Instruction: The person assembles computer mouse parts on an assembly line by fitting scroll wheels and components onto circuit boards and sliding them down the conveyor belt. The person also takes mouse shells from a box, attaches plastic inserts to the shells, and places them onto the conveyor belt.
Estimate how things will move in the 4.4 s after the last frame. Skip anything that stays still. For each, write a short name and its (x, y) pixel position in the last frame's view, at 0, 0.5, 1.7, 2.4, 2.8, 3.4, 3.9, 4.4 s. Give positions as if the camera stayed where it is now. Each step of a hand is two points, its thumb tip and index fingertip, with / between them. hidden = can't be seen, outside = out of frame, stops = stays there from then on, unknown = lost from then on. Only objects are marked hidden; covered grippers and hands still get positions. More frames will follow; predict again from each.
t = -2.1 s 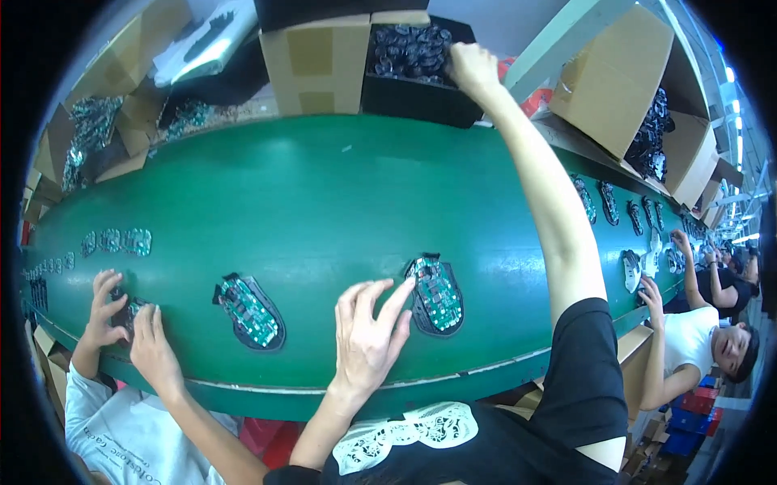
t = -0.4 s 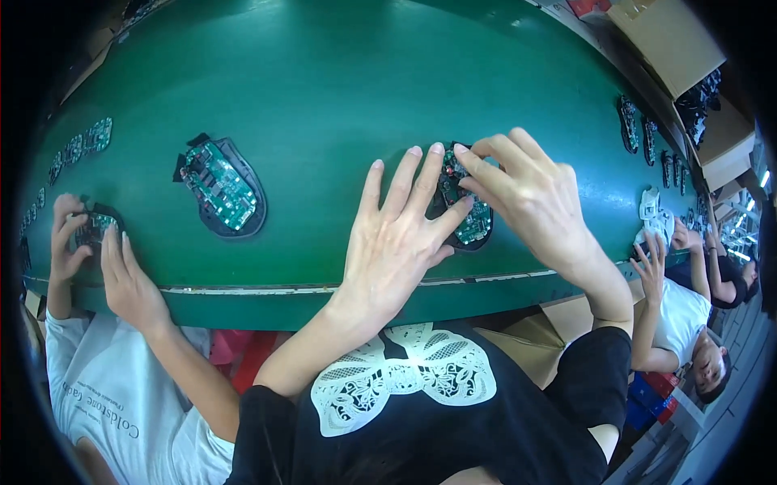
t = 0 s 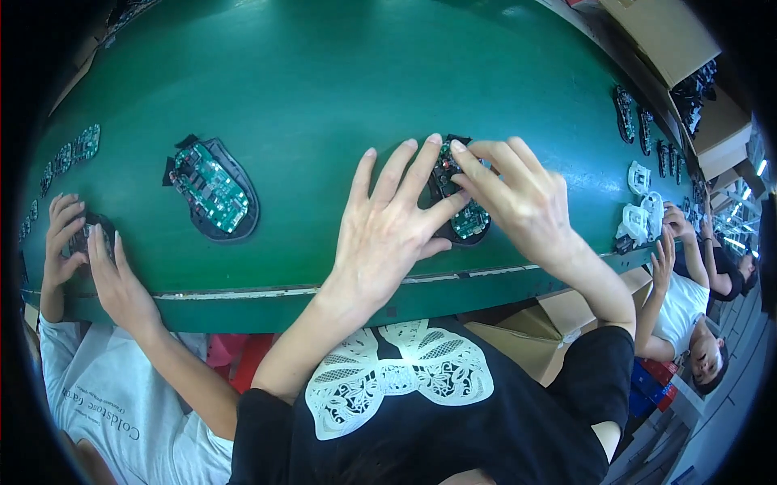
black mouse base with green circuit board: (460, 194) (457, 201) (453, 205) (465, 203) (482, 183) (607, 94) (619, 101) (619, 101)
black mouse base with green circuit board: (212, 189) (212, 189) (212, 189) (212, 189) (212, 189) (341, 161) (414, 164) (431, 171)
black scroll wheel: hidden (439, 183) (436, 193) (447, 189) (461, 165) hidden hidden hidden
left hand: (433, 240)/(457, 196) (427, 251)/(458, 207) (422, 247)/(458, 215) (424, 245)/(470, 212) (328, 201)/(334, 121) (346, 214)/(340, 139) (386, 198)/(386, 110) (345, 167)/(344, 98)
right hand: (468, 183)/(454, 151) (512, 203)/(506, 181) (478, 232)/(485, 227) (485, 243)/(489, 224) (472, 225)/(493, 197) (586, 108)/(597, 97) outside outside

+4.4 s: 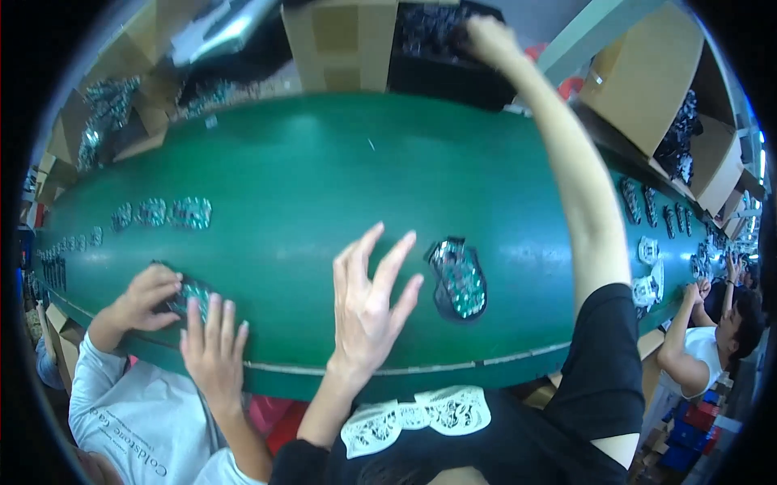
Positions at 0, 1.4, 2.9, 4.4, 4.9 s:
black mouse base with green circuit board: (458, 279) (458, 279) (475, 294) (483, 294) (483, 296)
black scroll wheel: hidden (414, 251) (478, 277) hidden (460, 293)
left hand: (406, 283)/(406, 240) (395, 294)/(385, 245) (452, 328)/(476, 297) (459, 319)/(483, 296) (447, 335)/(477, 310)
right hand: (457, 46)/(449, 31) (402, 266)/(399, 234) (482, 292)/(476, 264) (494, 292)/(484, 262) (499, 324)/(505, 315)

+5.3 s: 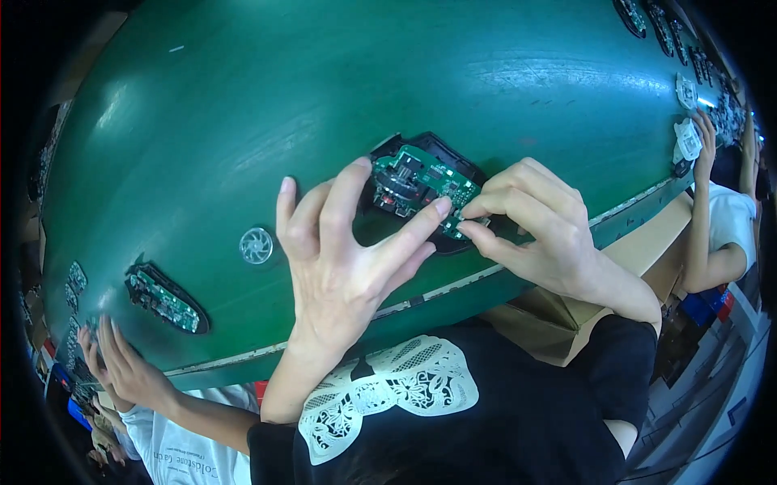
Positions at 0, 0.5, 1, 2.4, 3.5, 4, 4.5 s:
black mouse base with green circuit board: (425, 192) (432, 189) (488, 69) outside stops
black mouse base with green circuit board: (166, 298) (166, 298) (166, 298) (287, 205) (395, 224) (402, 222) (406, 219)
black scroll wheel: (396, 183) (409, 172) (456, 52) hidden hidden hidden hidden
black scroll wheel: (256, 245) (256, 245) (256, 245) (394, 195) (371, 203) hidden hidden
left hand: (402, 244)/(437, 208) (405, 237)/(444, 203) (310, 274)/(278, 229) (323, 264)/(297, 222) (376, 269)/(396, 234) (374, 262)/(394, 235) (379, 253)/(399, 229)
right hand: (469, 221)/(476, 211) (472, 224)/(479, 211) (510, 113)/(525, 84) (405, 206)/(369, 185) (400, 214)/(350, 177) (410, 206)/(368, 170) (426, 218)/(368, 175)

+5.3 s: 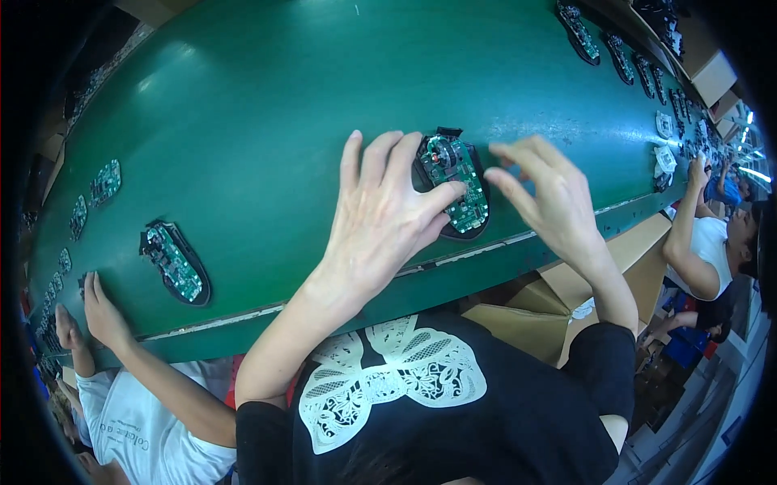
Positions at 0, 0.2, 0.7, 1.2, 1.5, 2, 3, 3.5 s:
black mouse base with green circuit board: (452, 184) (446, 187) (439, 202) (384, 245) (384, 236) (414, 257) (379, 239) (387, 237)
black scroll wheel: (444, 155) (436, 157) (426, 173) (372, 221) (375, 209) (413, 220) (366, 174) (371, 168)
left hand: (430, 217)/(453, 188) (426, 220)/(451, 191) (428, 249)/(403, 176) (412, 234)/(357, 168) (410, 221)/(352, 160) (440, 255)/(396, 158) (403, 223)/(329, 136) (388, 253)/(331, 131)
right hand: (485, 180)/(490, 147) (469, 204)/(487, 171) (452, 212)/(451, 153) (418, 257)/(418, 197) (422, 250)/(416, 173) (442, 221)/(428, 186) (427, 241)/(410, 199) (429, 228)/(417, 201)

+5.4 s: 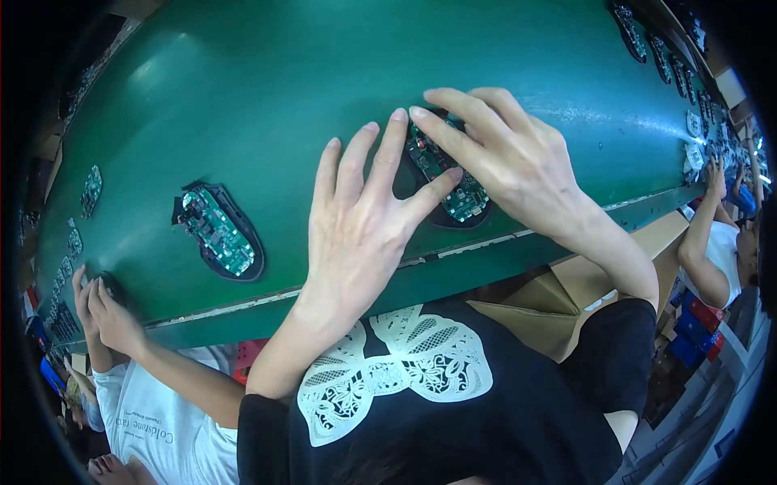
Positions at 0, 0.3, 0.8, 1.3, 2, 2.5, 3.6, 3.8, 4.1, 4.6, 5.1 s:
black mouse base with green circuit board: (449, 173) (455, 167) (466, 154) (576, 11) (594, 16) stops
black mouse base with green circuit board: (218, 230) (218, 230) (218, 230) (254, 207) (285, 180) (332, 164) (332, 164) (332, 164) (335, 158) (380, 162) (387, 160)
black scroll wheel: hidden hidden hidden hidden hidden hidden hidden (284, 88) (384, 62) (375, 121) (378, 123)
black scroll wheel: hidden hidden hidden hidden hidden hidden (263, 90) (277, 103) stops
left hand: (394, 201)/(444, 172) (399, 196)/(452, 171) (265, 183)/(274, 114) (263, 249)/(243, 190) (299, 186)/(285, 139) (260, 147)/(240, 104) (255, 191)/(210, 132) (253, 194)/(208, 133) (322, 215)/(324, 157) (353, 206)/(366, 159) (357, 203)/(384, 165)
right hand: (460, 149)/(423, 108) (510, 158)/(485, 116) (461, 209)/(451, 174) (564, 43)/(564, 19) unknown

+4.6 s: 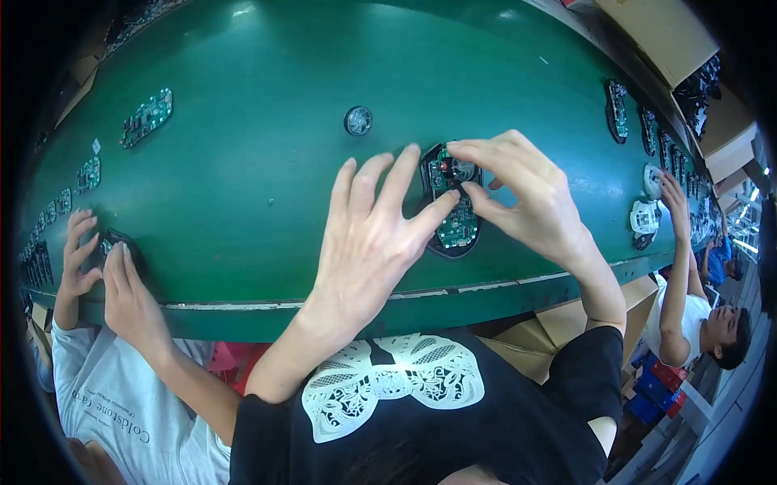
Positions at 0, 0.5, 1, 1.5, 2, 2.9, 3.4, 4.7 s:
black mouse base with green circuit board: (450, 201) (456, 201) (460, 202) (454, 212) (452, 213) (468, 214) (472, 213) (612, 106)
black scroll wheel: (463, 169) (462, 170) (449, 181) (437, 191) (427, 200) (432, 206) (442, 203) hidden
left hand: (411, 232)/(441, 195) (419, 230)/(451, 204) (422, 227)/(455, 205) (415, 243)/(452, 215) (410, 255)/(442, 230) (415, 258)/(447, 235) (423, 255)/(459, 231) (204, 142)/(170, 89)
right hand: (471, 182)/(454, 149) (475, 186)/(466, 151) (477, 193)/(461, 164) (497, 226)/(495, 214) (462, 252)/(471, 242) (484, 254)/(488, 241) (480, 257)/(484, 240) (485, 166)/(476, 121)

